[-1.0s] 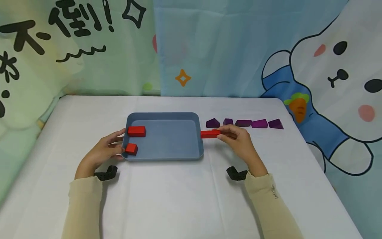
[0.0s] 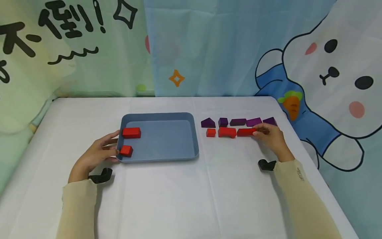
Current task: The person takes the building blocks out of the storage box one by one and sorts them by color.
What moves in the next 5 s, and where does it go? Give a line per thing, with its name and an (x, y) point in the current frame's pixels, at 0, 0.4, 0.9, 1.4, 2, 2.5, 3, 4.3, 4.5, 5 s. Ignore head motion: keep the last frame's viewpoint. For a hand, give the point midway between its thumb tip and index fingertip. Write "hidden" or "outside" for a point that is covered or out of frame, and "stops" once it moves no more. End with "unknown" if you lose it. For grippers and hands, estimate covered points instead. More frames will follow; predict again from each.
small red polygonal block: (126, 151) (126, 151) (126, 151) (126, 151) (126, 151) (125, 149) (131, 144) (248, 124) (258, 125) (260, 132)
right hand: (261, 129) (262, 130) (237, 123) (189, 132) (154, 139) (142, 144) (148, 141) (259, 122) (267, 123) (270, 130)

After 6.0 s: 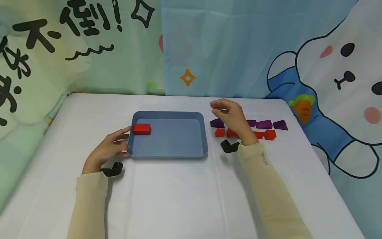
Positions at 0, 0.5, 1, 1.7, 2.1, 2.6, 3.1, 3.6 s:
thick red rectangular block: (141, 129) (141, 129) (141, 129) (153, 124) (178, 118) (220, 115) (265, 122) (288, 129)
right hand: (223, 108) (180, 115) (161, 126) (172, 122) (196, 116) (236, 114) (278, 119) (300, 127)

